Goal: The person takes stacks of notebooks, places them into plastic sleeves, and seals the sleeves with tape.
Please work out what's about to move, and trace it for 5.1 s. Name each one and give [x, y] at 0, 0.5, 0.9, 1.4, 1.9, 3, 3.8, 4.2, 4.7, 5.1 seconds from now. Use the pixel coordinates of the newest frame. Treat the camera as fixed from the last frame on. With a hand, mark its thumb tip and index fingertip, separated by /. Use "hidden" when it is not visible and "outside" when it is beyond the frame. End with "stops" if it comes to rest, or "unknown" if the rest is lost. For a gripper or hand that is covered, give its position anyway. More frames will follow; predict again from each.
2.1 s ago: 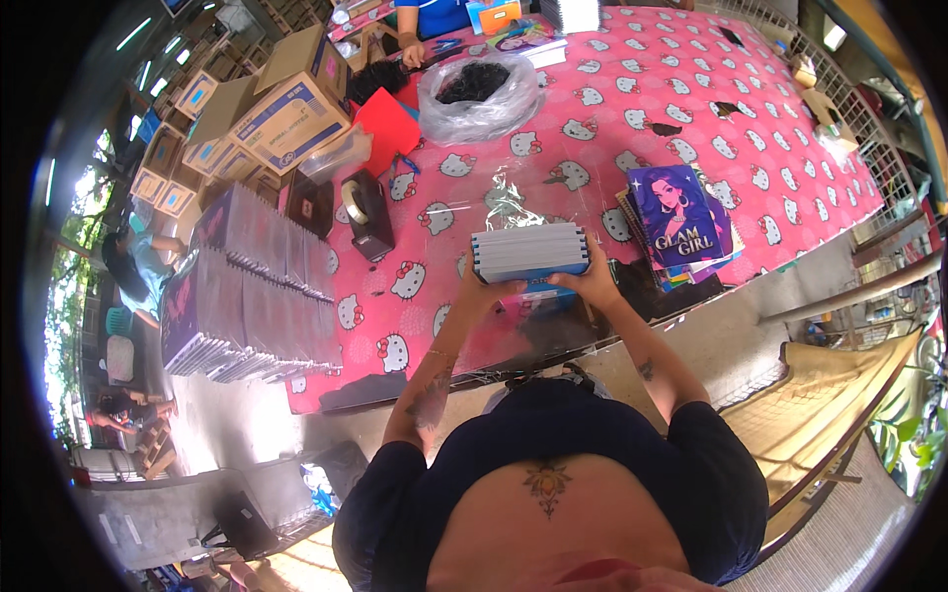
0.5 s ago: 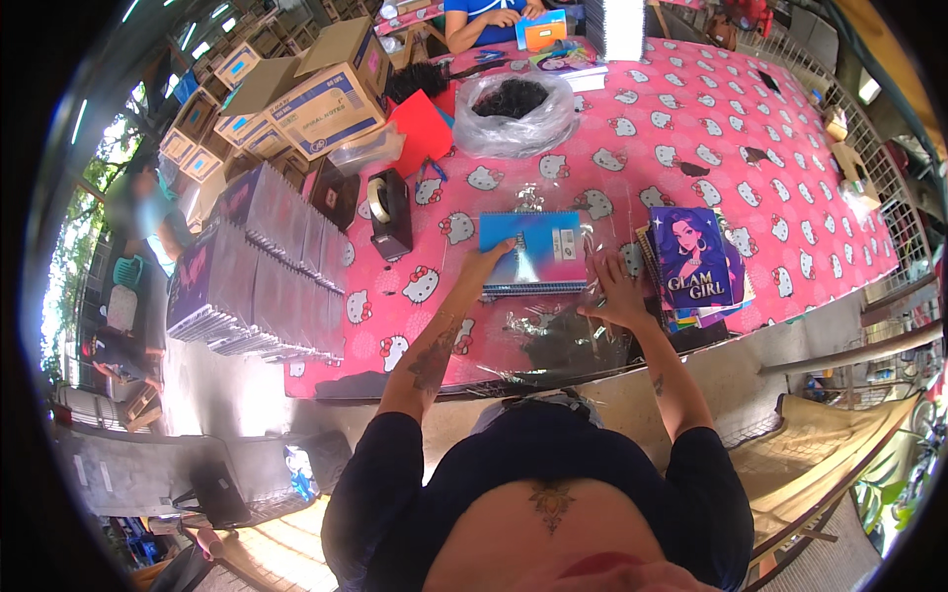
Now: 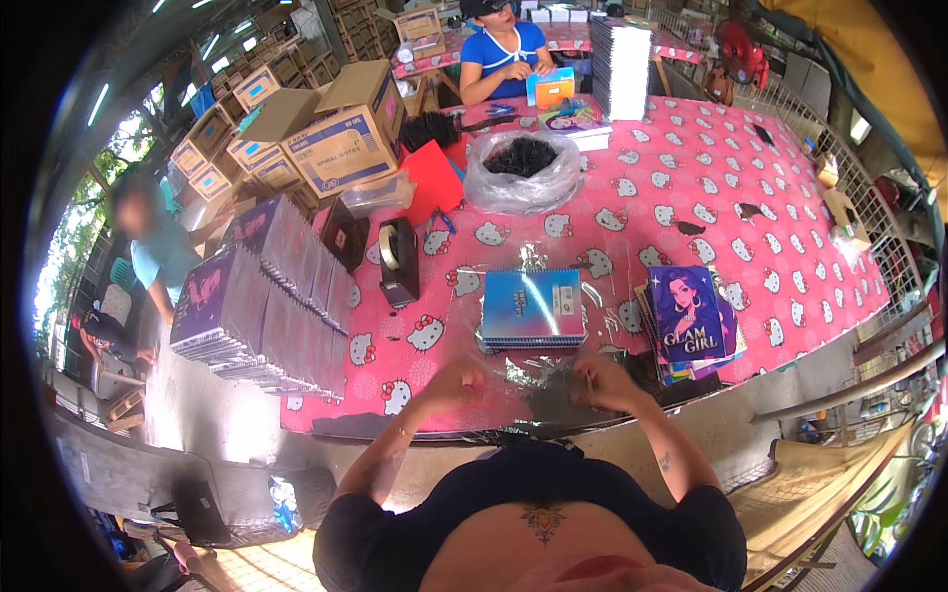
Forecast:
clear plastic sleeve: [532, 323] [527, 314] [538, 304] [537, 297] [529, 286] [546, 311] [541, 307] [531, 306] [521, 306] [545, 305]
left hand: [482, 379]/[480, 369] [463, 323]/[464, 308] [461, 306]/[463, 303] [527, 251]/[527, 247] [530, 232]/[537, 213] [537, 310]/[538, 300] [546, 320]/[543, 300] [415, 297]/[402, 289] [390, 296]/[388, 297] [384, 295]/[389, 299]
right hand: [583, 375]/[584, 361] [592, 321]/[589, 308] [606, 297]/[618, 280] [517, 359]/[521, 321] [522, 360]/[522, 323] [525, 343]/[525, 317] [555, 341]/[553, 309] [552, 347]/[553, 318] stops

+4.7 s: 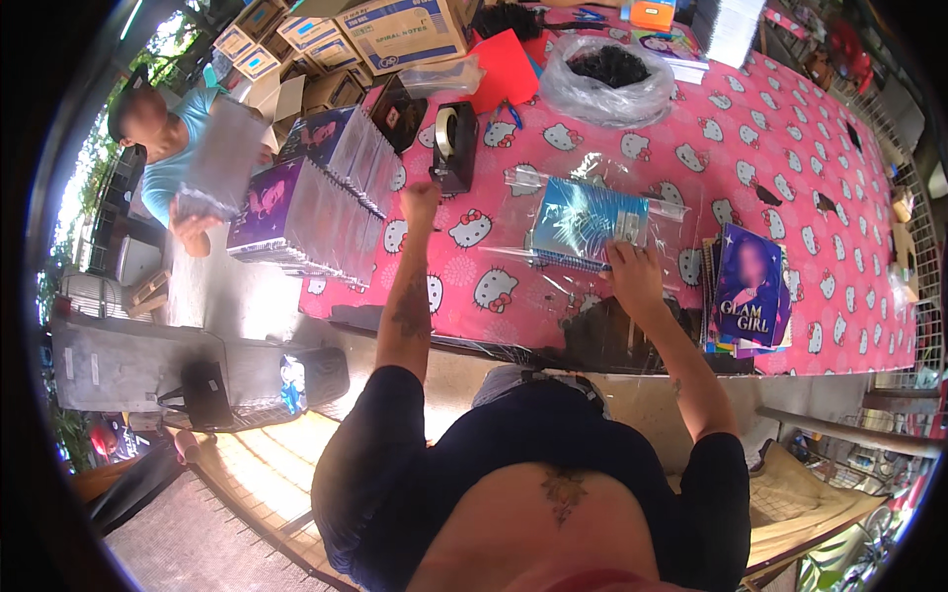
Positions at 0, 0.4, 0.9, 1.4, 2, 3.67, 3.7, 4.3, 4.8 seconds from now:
clear plastic sleeve: [592, 223] [610, 228] [607, 230] [602, 230] [583, 201] [590, 207] [590, 207] [588, 200] [595, 204]
left hand: [449, 181]/[446, 181] [443, 178]/[448, 183] [526, 193]/[523, 196] [595, 250]/[570, 240] [536, 215]/[542, 193] [598, 183]/[609, 153] [600, 184]/[609, 144] [565, 199]/[569, 162] [576, 195]/[577, 168]
right hand: [611, 278]/[620, 247] [607, 275]/[619, 247] [608, 276]/[620, 248] [599, 268]/[613, 245] [651, 154]/[637, 184] [607, 239]/[591, 203] [606, 237]/[591, 202] [606, 186]/[596, 163] [609, 199]/[613, 183]

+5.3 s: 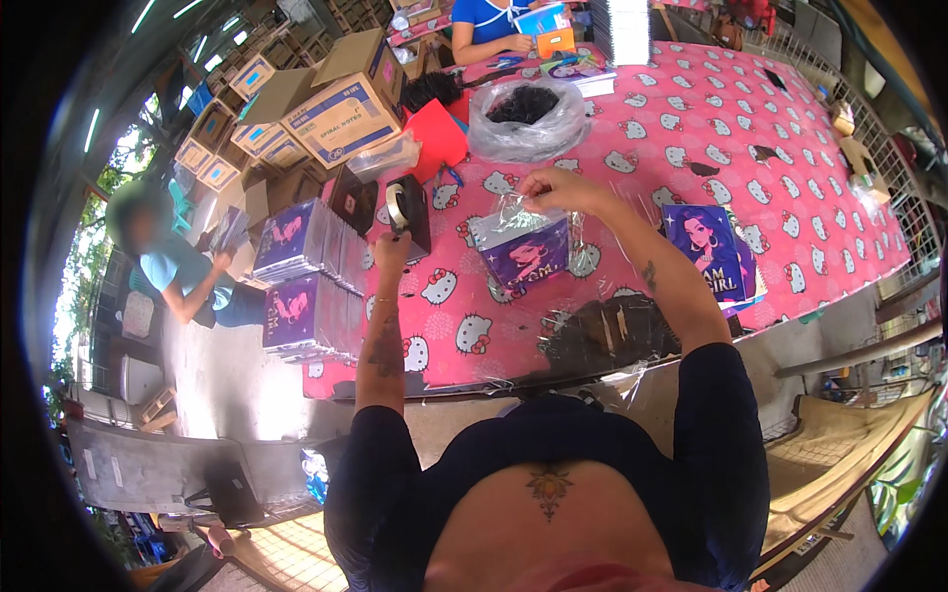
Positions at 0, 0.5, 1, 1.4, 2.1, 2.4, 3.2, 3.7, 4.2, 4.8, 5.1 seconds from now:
stack of spiral notebooks: [523, 247] [521, 252] [522, 248] [537, 246] [549, 236] [549, 250] [537, 259] [550, 247] [545, 246] [546, 246] [537, 245]
clear plastic sleeve: [523, 232] [519, 238] [520, 233] [539, 232] [552, 219] [545, 233] [531, 247] [550, 230] [544, 229] [547, 230] [537, 228]
left hand: [418, 219]/[415, 223] [399, 254]/[400, 255] [501, 211]/[493, 213] [532, 209]/[523, 179] [489, 263]/[476, 236] [470, 204]/[474, 191] [442, 224]/[445, 208] [518, 209]/[524, 202] [482, 202]/[489, 194] [544, 233]/[550, 198] [498, 198]/[501, 174]
right hand: [527, 209]/[521, 197] [532, 206]/[526, 197] [525, 209]/[516, 198] [538, 199]/[533, 178] [574, 244]/[573, 216] [592, 189]/[587, 170] [495, 240]/[494, 211] [588, 260]/[589, 215] [567, 269]/[556, 227] [562, 210]/[558, 195] [534, 204]/[539, 169]

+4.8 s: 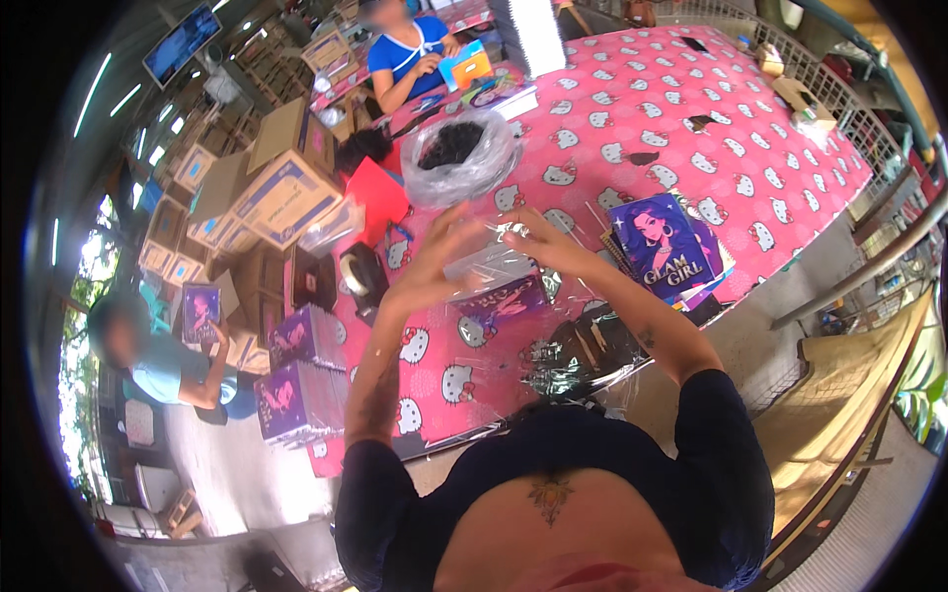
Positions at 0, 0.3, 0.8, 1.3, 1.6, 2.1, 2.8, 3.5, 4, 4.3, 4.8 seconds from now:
stack of spiral notebooks: [496, 287] [489, 287] [490, 294] [508, 300] [506, 290] [503, 293] [506, 285] [507, 279] [478, 290] [475, 281] [319, 303]
clear plastic sleeve: [492, 272] [484, 276] [500, 288] [524, 290] [522, 276] [525, 276] [521, 264] [513, 259] [479, 283] [476, 276] [315, 299]
left hand: [488, 278]/[485, 241] [436, 255]/[433, 229] [463, 300]/[460, 268] [475, 281]/[458, 266] [468, 268]/[462, 264] [360, 290]/[352, 291] [365, 332]/[370, 329] [472, 244]/[463, 233] [481, 249]/[491, 243] [458, 300]/[452, 271] [315, 320]/[289, 321]
right hand: [501, 249]/[495, 232] [473, 249]/[470, 212] [507, 305]/[485, 261] [490, 279]/[486, 262] [491, 272]/[488, 245] [484, 258]/[486, 247] [492, 253]/[492, 241] [493, 255]/[492, 241] [478, 272]/[467, 229] [490, 294]/[468, 257] [613, 230]/[622, 186]

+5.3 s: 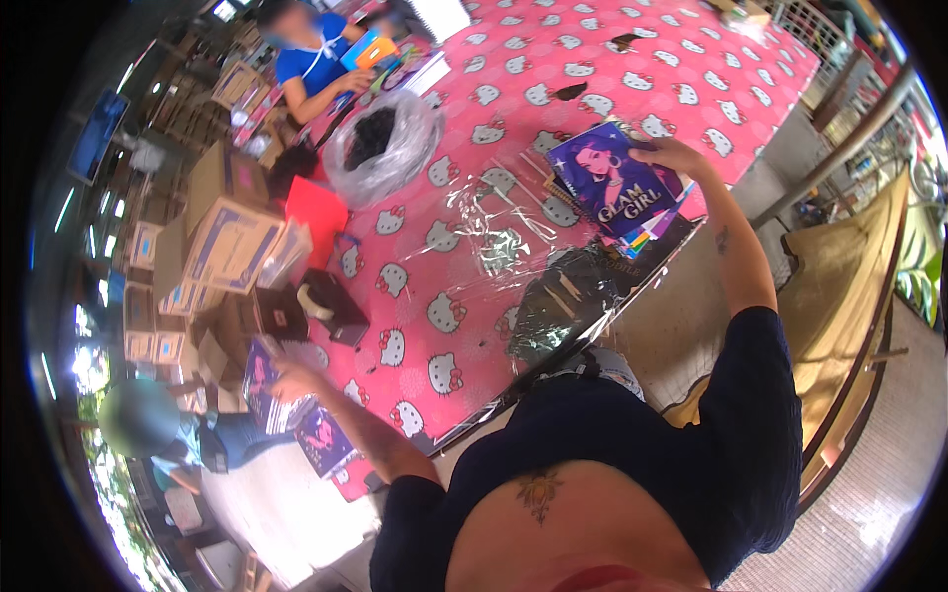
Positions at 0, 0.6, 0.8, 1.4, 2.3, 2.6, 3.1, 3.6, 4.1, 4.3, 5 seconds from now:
stack of spiral notebooks: [612, 179] [618, 158] [648, 123] [490, 266] [503, 276] [500, 275] [504, 274] [413, 278] [484, 266] [487, 261] [472, 265]
clear plastic sleeve: [501, 255] [501, 255] [501, 255] [501, 255] [501, 255] [501, 255] [501, 255] [493, 280] [501, 288] [504, 284] [496, 286]
left hand: [285, 343]/[281, 364] [585, 207]/[570, 181] [588, 200]/[590, 164] [492, 304]/[459, 266] [499, 305]/[467, 265] [486, 291]/[445, 249] [548, 297]/[511, 232] [393, 280]/[380, 272] [460, 266]/[461, 269] [464, 265]/[450, 281] [462, 362]/[461, 357]
right hand: [638, 155]/[648, 156] [644, 141]/[639, 121] [674, 104]/[646, 111] [519, 281]/[528, 198] [524, 289]/[533, 220] [528, 291]/[530, 234] [529, 294]/[526, 242] [522, 302]/[512, 250] [557, 279]/[554, 241] [543, 244]/[541, 236] [565, 311]/[563, 298]

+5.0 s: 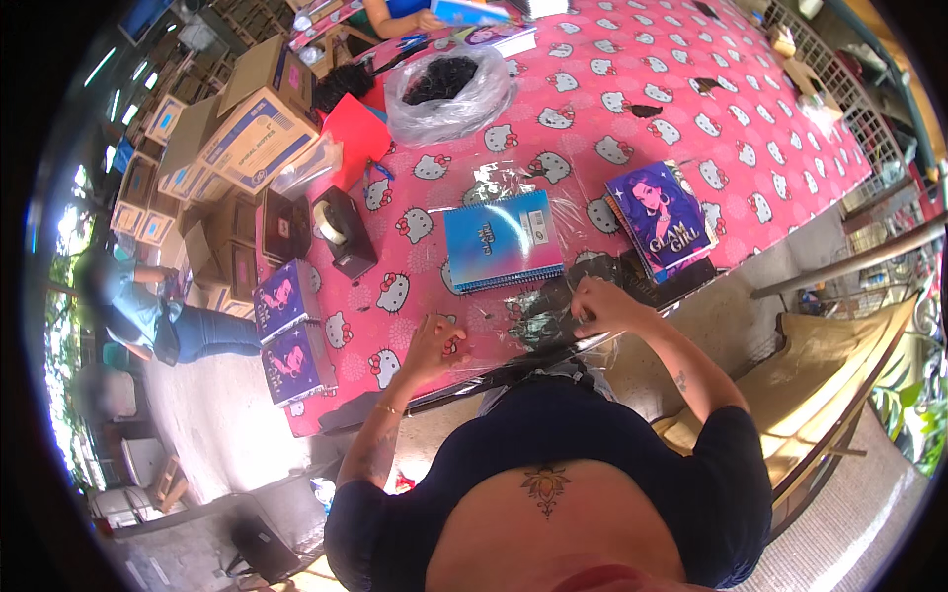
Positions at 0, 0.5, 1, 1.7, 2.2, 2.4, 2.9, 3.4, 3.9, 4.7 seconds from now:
clear plastic sleeve: [508, 266] [499, 248] [499, 242] [506, 229] [510, 232] [501, 242] [503, 238] [502, 240] [501, 237] [492, 245]
left hand: [454, 333]/[455, 328] [432, 254]/[432, 258] [473, 167]/[475, 163] [470, 175]/[467, 153] [483, 223]/[487, 209] [497, 254]/[498, 239] [497, 255]/[503, 238] [345, 269]/[335, 269] [348, 272]/[351, 274] [331, 283]/[329, 289]
right hand: [572, 311]/[572, 298] [521, 290]/[518, 262] [485, 305]/[483, 270] [494, 297]/[482, 268] [489, 297]/[483, 262] [492, 295]/[487, 262] [519, 282]/[514, 242] stops

